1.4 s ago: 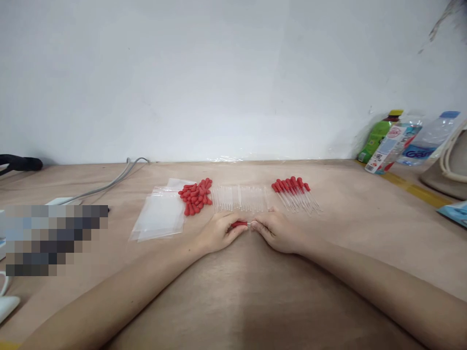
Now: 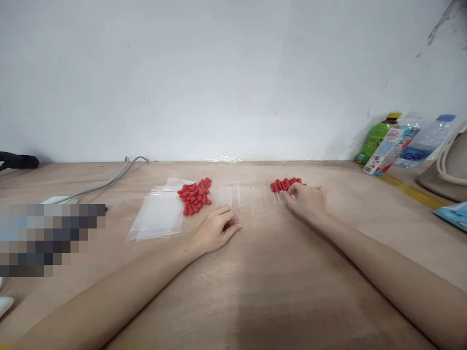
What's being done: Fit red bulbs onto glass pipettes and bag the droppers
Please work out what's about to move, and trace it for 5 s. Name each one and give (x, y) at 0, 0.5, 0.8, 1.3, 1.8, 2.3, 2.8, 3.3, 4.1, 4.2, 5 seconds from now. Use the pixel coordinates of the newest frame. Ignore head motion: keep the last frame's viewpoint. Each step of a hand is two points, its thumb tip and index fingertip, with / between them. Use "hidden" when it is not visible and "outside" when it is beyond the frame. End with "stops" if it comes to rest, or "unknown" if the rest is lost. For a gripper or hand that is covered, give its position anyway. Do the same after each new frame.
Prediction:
red rubber bulb: hidden hidden hidden hidden (222, 200) (234, 215) (239, 213) (239, 221) (237, 221) (236, 223) (235, 226)
glass pipette: hidden (261, 192) (261, 191) (265, 205) (262, 202) (255, 207) (253, 213) (253, 221) (254, 221) (253, 222) (249, 225)
left hand: (240, 225)/(236, 228) (239, 225)/(238, 221) (214, 204)/(218, 202) (208, 202)/(213, 202) (222, 204)/(223, 199) (241, 218)/(236, 216) (242, 217)/(240, 211) (242, 222)/(246, 222) (244, 226)/(245, 206) (244, 228)/(246, 207) (245, 230)/(250, 209)
right hand: (283, 191)/(289, 198) (267, 194)/(270, 201) (270, 196)/(273, 199) (276, 212)/(279, 216) (275, 214)/(267, 208) (268, 215)/(260, 210) (263, 218)/(257, 217) (263, 221)/(257, 223) (263, 222)/(259, 223) (263, 223)/(260, 225) (255, 225)/(258, 235)

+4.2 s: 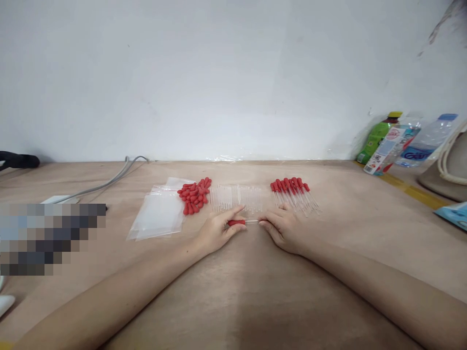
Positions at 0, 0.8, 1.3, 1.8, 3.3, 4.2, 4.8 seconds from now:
red rubber bulb: (236, 223) (235, 226) (240, 223) (239, 225) (317, 182) (315, 185) (315, 190)
glass pipette: (253, 222) (249, 225) (254, 223) (253, 225) hidden hidden (315, 203)
left hand: (244, 227)/(246, 206) (245, 230)/(250, 208) (243, 230)/(244, 223) (243, 229)/(247, 226) (239, 225)/(242, 220) stops
right hand: (263, 222)/(260, 225) (255, 224)/(258, 235) (259, 224)/(259, 227) (257, 224)/(262, 233) (313, 184)/(313, 182) (309, 189)/(310, 187) (261, 196)/(267, 203)

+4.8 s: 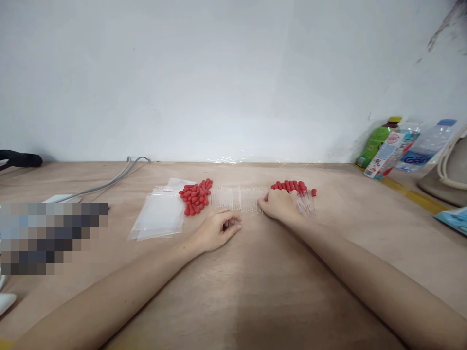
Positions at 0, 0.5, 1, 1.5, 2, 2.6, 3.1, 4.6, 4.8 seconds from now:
red rubber bulb: hidden hidden (197, 191) (238, 224) (241, 220) (238, 215) (239, 220) stops
glass pipette: (259, 201) (263, 206) (267, 215) (266, 210) (257, 214) (252, 217) (252, 222) stops
left hand: (240, 226)/(242, 223) (210, 195)/(206, 195) (201, 189)/(198, 189) (233, 226)/(240, 220) (244, 221)/(247, 223) (242, 216)/(242, 220) (243, 222)/(244, 225) (245, 230)/(248, 211) (245, 228)/(247, 210)
right hand: (262, 198)/(267, 205) (270, 209)/(274, 211) (275, 221)/(280, 222) (278, 218)/(274, 214) (268, 219)/(264, 218) (263, 222)/(258, 221) (262, 225)/(256, 225) (258, 225)/(257, 230) (257, 224)/(257, 230)

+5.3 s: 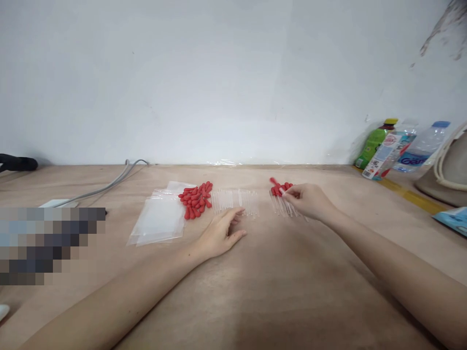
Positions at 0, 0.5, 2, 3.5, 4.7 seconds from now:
glass pipette: hidden hidden (269, 210) (258, 222) (255, 227)
left hand: (244, 232)/(246, 212) (246, 231)/(252, 225) (210, 205)/(212, 203) (246, 229)/(248, 227) (245, 229)/(248, 231)
right hand: (285, 196)/(285, 203) (284, 193)/(289, 202) (277, 213)/(281, 217) (268, 225)/(262, 224) (263, 228)/(255, 229)

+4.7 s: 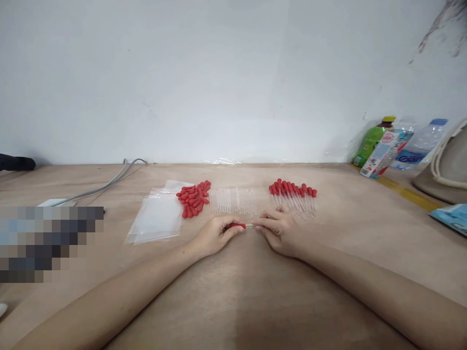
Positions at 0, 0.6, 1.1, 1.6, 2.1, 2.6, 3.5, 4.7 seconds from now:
red rubber bulb: (239, 226) (236, 226) (234, 225) (234, 226) (251, 199) (269, 183) hidden hidden
glass pipette: (252, 226) (249, 226) (250, 225) (249, 226) (266, 203) hidden hidden hidden
glass pipette: hidden hidden hidden hidden hidden hidden (263, 196) (261, 207)
left hand: (242, 228)/(245, 229) (244, 230)/(246, 228) (242, 229)/(243, 215) (241, 231)/(243, 213) (235, 228)/(239, 215) (235, 228)/(241, 222) (226, 212)/(227, 206) (223, 205)/(223, 193)
right hand: (259, 226)/(252, 228) (254, 227)/(252, 229) (260, 224)/(258, 228) (257, 225)/(263, 235) (273, 204)/(274, 210) (275, 192)/(274, 194) (267, 200)/(272, 207) (272, 218)/(265, 210)

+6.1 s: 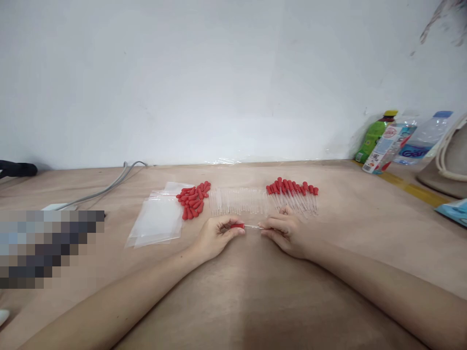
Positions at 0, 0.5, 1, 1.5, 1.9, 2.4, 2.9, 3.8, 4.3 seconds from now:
red rubber bulb: (239, 226) (237, 230) (237, 232) (239, 230) (272, 180) hidden hidden hidden hidden
glass pipette: (254, 227) (253, 230) (252, 232) (251, 232) (281, 191) hidden hidden hidden hidden
red rubber bulb: hidden hidden hidden hidden hidden hidden hidden (196, 205) (231, 211)
glass pipette: hidden hidden hidden hidden hidden hidden (262, 194) (269, 210) (267, 208)
left hand: (244, 230)/(244, 227) (245, 236)/(247, 219) (245, 237)/(247, 218) (241, 233)/(247, 218) (241, 231)/(244, 230) (241, 231)/(244, 231) (240, 231)/(244, 229) (196, 210)/(193, 212) (223, 215)/(233, 207)
right hand: (265, 231)/(261, 232) (264, 230)/(262, 234) (260, 230)/(263, 238) (261, 231)/(264, 236) (279, 192)/(286, 202) (268, 195)/(275, 204) (266, 195)/(270, 204) (278, 215)/(284, 218) (277, 216)/(273, 213)

